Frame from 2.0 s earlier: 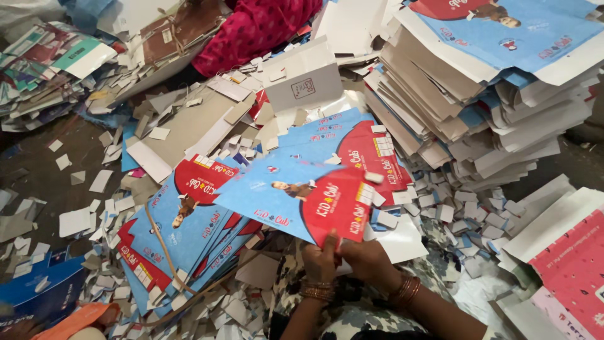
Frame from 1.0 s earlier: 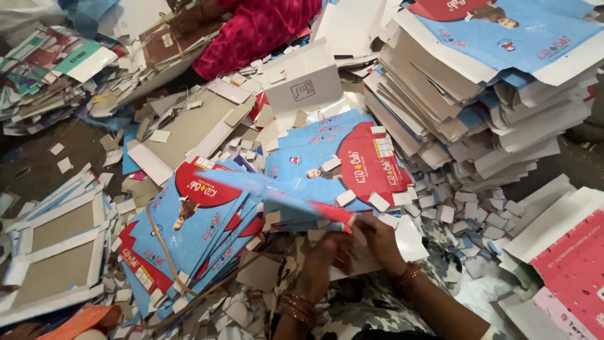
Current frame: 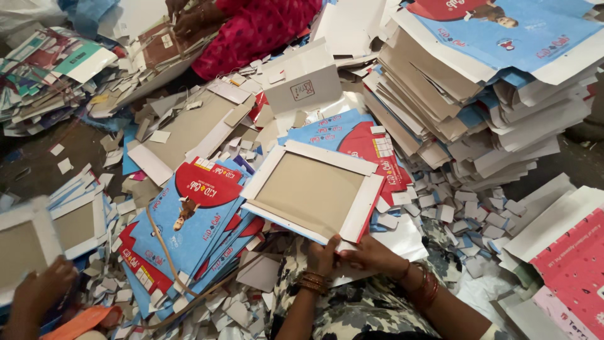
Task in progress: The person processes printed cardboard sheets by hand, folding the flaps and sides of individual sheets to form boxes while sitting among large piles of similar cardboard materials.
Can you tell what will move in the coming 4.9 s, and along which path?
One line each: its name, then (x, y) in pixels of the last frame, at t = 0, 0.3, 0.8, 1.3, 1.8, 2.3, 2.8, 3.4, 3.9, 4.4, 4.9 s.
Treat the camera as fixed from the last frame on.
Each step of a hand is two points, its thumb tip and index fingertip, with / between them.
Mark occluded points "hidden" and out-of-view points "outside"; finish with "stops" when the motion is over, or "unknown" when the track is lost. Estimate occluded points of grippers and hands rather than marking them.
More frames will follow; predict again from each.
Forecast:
blue and red Kid Cub cardboard sheet: (313, 193) (311, 193) (313, 188) (314, 187) (331, 198) (313, 222) (383, 234) (385, 200) (326, 199) (333, 169) (354, 164)
left hand: (338, 235)/(336, 237) (334, 236)/(335, 244) (330, 238)/(325, 255) (312, 237)/(320, 227) (302, 237)/(306, 229) (258, 244)/(246, 239) (282, 242)/(267, 242) (289, 239)/(281, 232) (253, 235)/(243, 222) (290, 246)/(293, 229) (294, 236)/(285, 222)
right hand: (341, 253)/(343, 258) (342, 268)/(337, 263) (356, 233)/(365, 212) (345, 239)/(342, 225) (347, 246)/(357, 241) (401, 237)/(401, 230) (503, 267)/(511, 236) (505, 201)/(455, 167) (400, 210)/(399, 187) (389, 203)/(394, 190) (400, 207)/(409, 193)

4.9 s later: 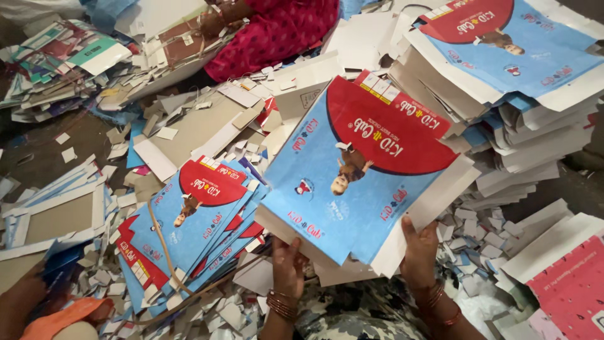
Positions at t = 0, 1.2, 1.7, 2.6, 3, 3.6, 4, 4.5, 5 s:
blue and red Kid Cub cardboard sheet: (361, 172) (329, 237) (504, 34) (512, 16) (522, 27) (523, 30) (517, 36) (521, 33) (521, 33)
blue and red Kid Cub cardboard sheet: (343, 163) (343, 163) (343, 163) (343, 163) (343, 163) (343, 163) (343, 163) (343, 163) (330, 186)
left hand: (296, 240)/(288, 226) (231, 255)/(225, 239) (301, 252)/(310, 237) (304, 241)/(311, 234) (302, 240)/(309, 235) (300, 243)/(307, 238) (280, 241)/(284, 235) (252, 221)/(230, 207) (337, 225)/(328, 206)
right hand: (404, 218)/(413, 204) (419, 241)/(416, 227) (541, 105)/(573, 83) (524, 56)/(495, 23) (493, 69)/(493, 59) (465, 85)/(478, 70) (471, 90)/(481, 76) (346, 209)/(351, 175) (340, 227)/(335, 208)

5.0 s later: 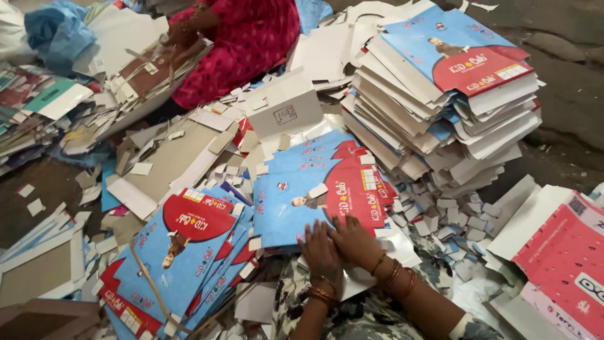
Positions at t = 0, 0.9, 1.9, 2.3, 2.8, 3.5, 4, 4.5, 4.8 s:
blue and red Kid Cub cardboard sheet: (319, 202) (331, 169) (293, 218) (301, 210) (302, 211) (275, 225) (283, 229) (283, 217) (309, 178)
left hand: (330, 237)/(319, 220) (333, 246)/(313, 225) (337, 247)/(332, 242) (338, 255)/(343, 259) (342, 251)/(342, 257) (319, 242)/(322, 258) (333, 279)/(336, 280) (282, 260)/(314, 249) (334, 245)/(353, 255)
right hand: (334, 239)/(326, 220) (411, 188)/(413, 185) (350, 251)/(346, 254) (345, 257)/(342, 264) (345, 264)/(342, 272) (348, 260)/(343, 255) (359, 216)/(356, 207) (363, 260)/(348, 231) (361, 240)/(356, 252)

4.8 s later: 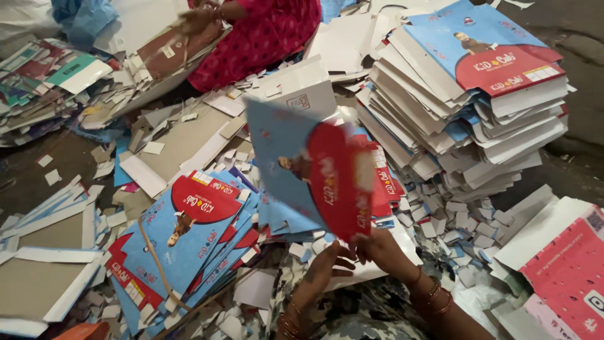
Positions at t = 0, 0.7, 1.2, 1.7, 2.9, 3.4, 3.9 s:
blue and red Kid Cub cardboard sheet: (310, 170) (267, 212) (273, 221) (298, 229) (302, 172) (329, 169) (272, 169)
left hand: (332, 239)/(351, 250) (322, 238)/(321, 235) (306, 241)/(315, 244) (314, 268)/(316, 250) (248, 255)/(253, 238) (272, 289)/(282, 251) (295, 242)/(293, 234)
right hand: (360, 236)/(354, 247) (342, 272)/(336, 264) (364, 239)/(364, 234) (384, 224)/(386, 215) (360, 251)/(351, 223) (390, 220)/(388, 214) (419, 207)/(396, 194)

